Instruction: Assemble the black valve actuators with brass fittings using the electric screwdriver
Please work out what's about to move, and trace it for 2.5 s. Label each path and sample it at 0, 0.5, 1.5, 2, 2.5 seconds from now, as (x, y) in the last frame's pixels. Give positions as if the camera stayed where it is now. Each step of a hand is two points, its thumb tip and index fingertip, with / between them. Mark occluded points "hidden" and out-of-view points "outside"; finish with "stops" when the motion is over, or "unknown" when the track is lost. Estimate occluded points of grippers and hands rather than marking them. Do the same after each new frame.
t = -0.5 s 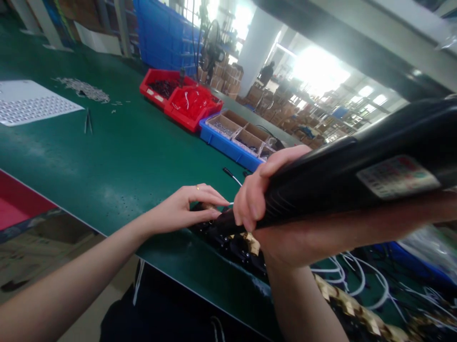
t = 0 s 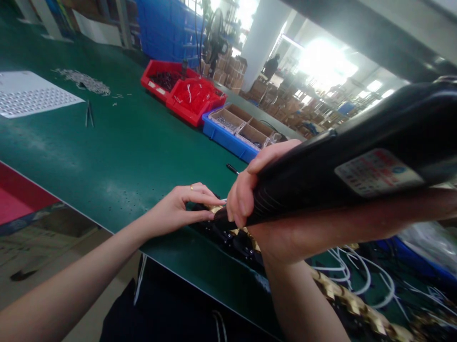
left hand: (216, 218)/(219, 219) (216, 215)/(220, 213) (218, 207)/(222, 207) (224, 212)/(223, 215) (223, 212)/(223, 211)

